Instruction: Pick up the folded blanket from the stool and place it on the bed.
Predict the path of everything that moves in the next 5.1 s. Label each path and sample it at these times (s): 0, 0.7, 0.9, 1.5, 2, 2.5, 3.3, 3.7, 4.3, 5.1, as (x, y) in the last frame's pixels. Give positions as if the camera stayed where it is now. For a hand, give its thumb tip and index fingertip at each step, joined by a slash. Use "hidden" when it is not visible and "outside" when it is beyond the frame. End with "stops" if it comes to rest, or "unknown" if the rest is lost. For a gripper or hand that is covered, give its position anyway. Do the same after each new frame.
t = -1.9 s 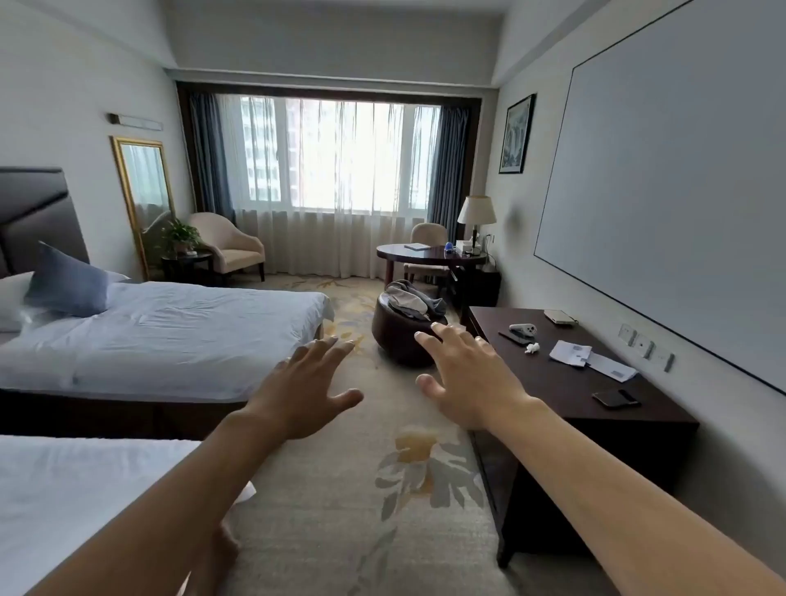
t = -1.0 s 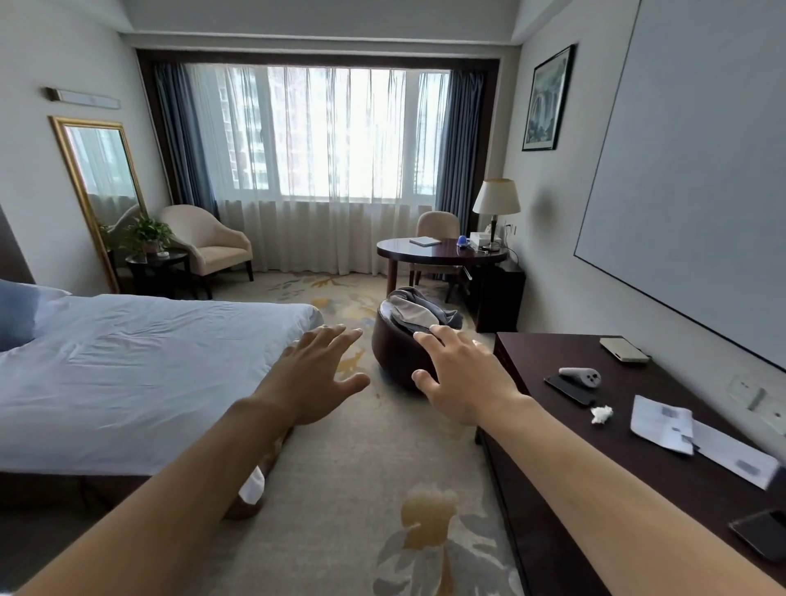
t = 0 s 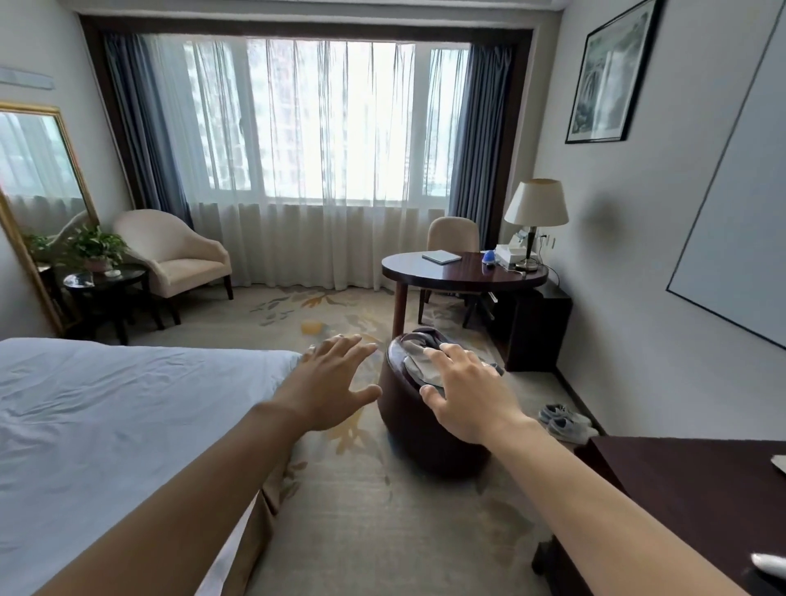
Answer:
blue-grey blanket with red and beige stripes: (426, 354) (426, 354) (426, 354) (426, 354) (426, 354) (426, 354) (442, 338) (429, 296) (323, 272) (199, 301)
left hand: (382, 376)/(375, 329) (369, 288)/(369, 269) (373, 277)/(374, 261) (406, 257)/(408, 247) (433, 283)/(437, 278) (434, 319)/(436, 313) (441, 323)/(445, 324) (434, 288)/(435, 280) (332, 252)/(320, 249) (198, 271)/(182, 271)
right hand: (422, 375)/(425, 338) (393, 285)/(397, 270) (395, 277)/(399, 264) (422, 264)/(427, 256) (447, 292)/(454, 289) (453, 329)/(460, 329) (448, 336)/(448, 336) (434, 298)/(433, 298) (331, 260)/(331, 259) (200, 277)/(202, 278)

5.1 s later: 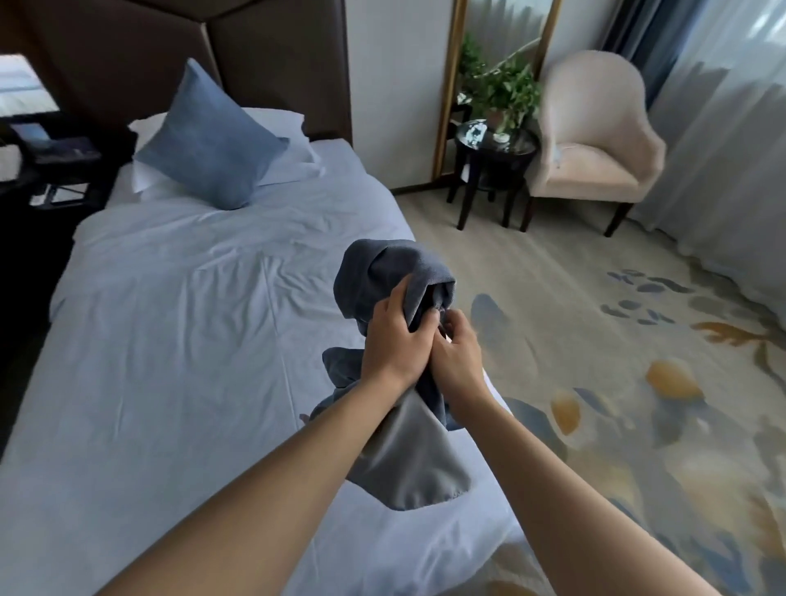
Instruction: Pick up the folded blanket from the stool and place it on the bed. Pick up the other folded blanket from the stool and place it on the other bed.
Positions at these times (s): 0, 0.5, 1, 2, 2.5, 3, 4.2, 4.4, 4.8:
blue-grey blanket with red and beige stripes: (395, 362) (382, 364) (381, 393) hidden hidden hidden hidden hidden (435, 410)
left hand: (435, 306)/(416, 276) (385, 336)/(374, 325) (367, 391)/(354, 367) outside outside outside outside outside outside
right hand: (428, 322)/(427, 330) (384, 347)/(386, 354) (366, 401)/(366, 397) outside outside outside outside outside outside

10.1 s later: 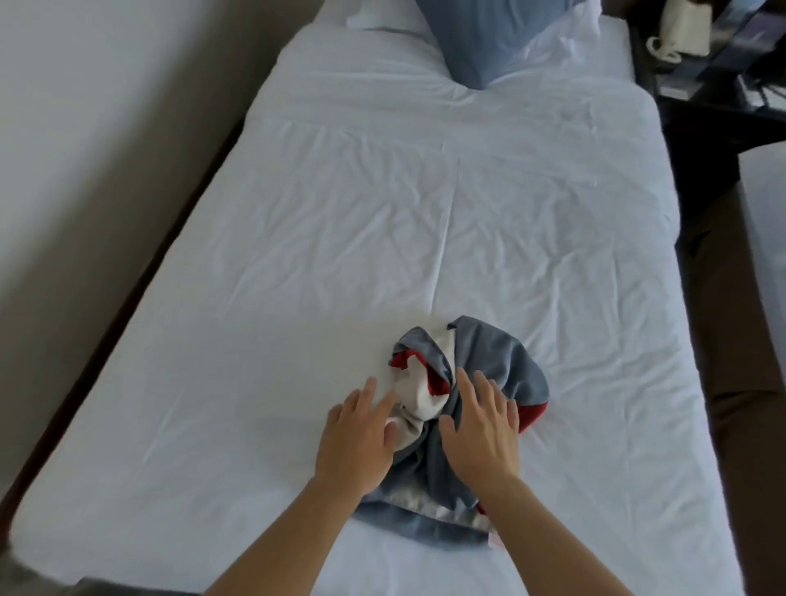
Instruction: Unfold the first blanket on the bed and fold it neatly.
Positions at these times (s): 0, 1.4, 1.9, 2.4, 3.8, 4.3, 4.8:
blue-grey blanket with red and beige stripes: (448, 424) (373, 389) (370, 385) (374, 390) (332, 381) (329, 367) (331, 365)
left hand: (392, 422)/(391, 385) (266, 364)/(260, 369) (265, 382)/(258, 387) (267, 379)/(266, 381) (234, 337)/(233, 335) (254, 330)/(257, 333) (244, 310)/(249, 312)
right hand: (442, 408)/(459, 361) (314, 356)/(310, 354) (301, 352)/(291, 346) (300, 353)/(299, 347) (263, 302)/(259, 295) (293, 284)/(288, 282) (314, 288)/(310, 293)

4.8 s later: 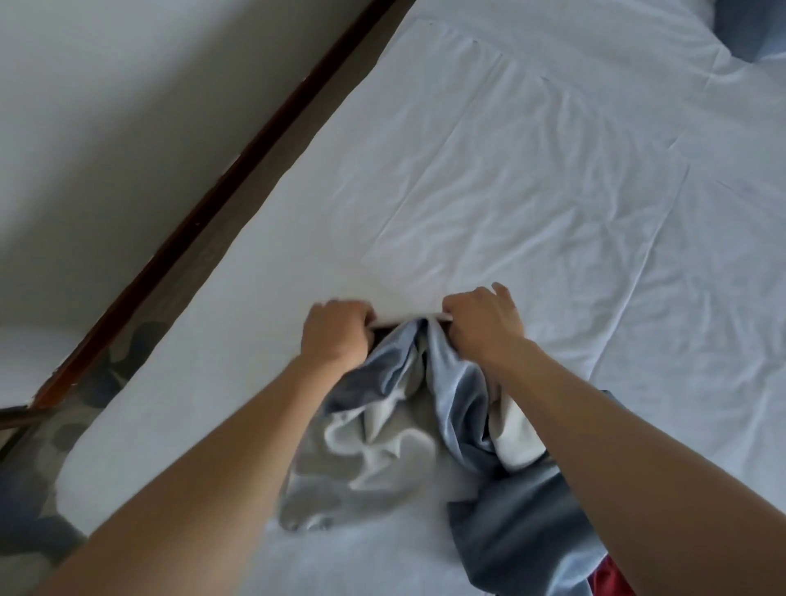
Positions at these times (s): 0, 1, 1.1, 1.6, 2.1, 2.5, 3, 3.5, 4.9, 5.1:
blue-grey blanket with red and beige stripes: (467, 442) (460, 384) (458, 377) (459, 369) (443, 364) (426, 342) (420, 341) (408, 340) (364, 329) (328, 323)
left hand: (365, 316)/(370, 319) (364, 259)/(351, 270) (366, 241)/(353, 250) (317, 260)/(321, 274) (303, 284)/(302, 287) (280, 349)/(279, 351) (295, 331)/(280, 338) (252, 324)/(248, 345) (247, 282)/(238, 297) (197, 246)/(192, 258)
right hand: (463, 317)/(453, 319) (408, 258)/(395, 240) (389, 248)/(384, 246) (391, 245)/(377, 225) (338, 242)/(342, 243) (358, 204)/(364, 207) (331, 264)/(325, 261) (326, 254)/(311, 245) (272, 247)/(268, 249) (256, 214)/(244, 210)

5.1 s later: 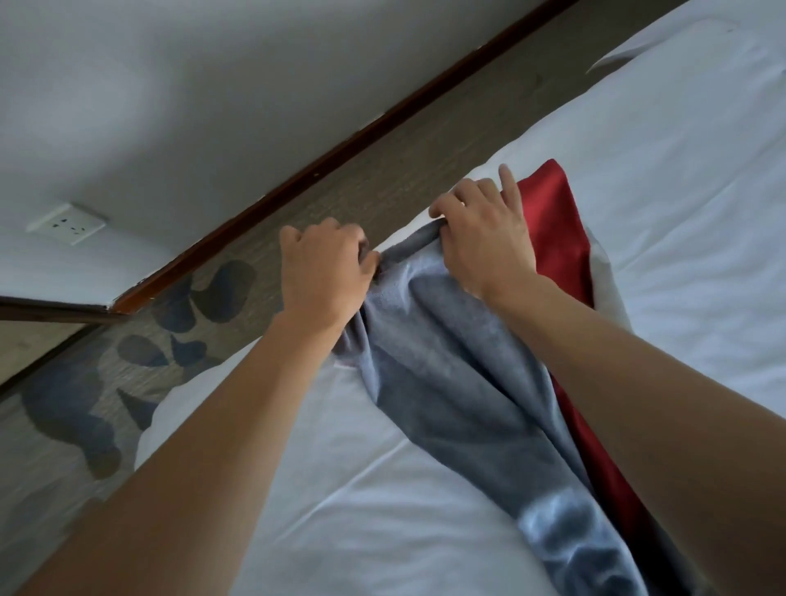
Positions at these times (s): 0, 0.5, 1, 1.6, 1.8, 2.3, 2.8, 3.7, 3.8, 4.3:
blue-grey blanket with red and beige stripes: (510, 399) (470, 380) (504, 403) (595, 520) (607, 544) (646, 587) outside outside outside outside
left hand: (379, 243)/(364, 254) (342, 221)/(334, 228) (413, 227)/(417, 236) (683, 583)/(669, 540) (691, 575)/(682, 555) outside outside outside outside outside
right hand: (457, 225)/(441, 213) (432, 193)/(415, 182) (515, 213)/(505, 189) (741, 562)/(724, 554) outside outside outside outside outside outside

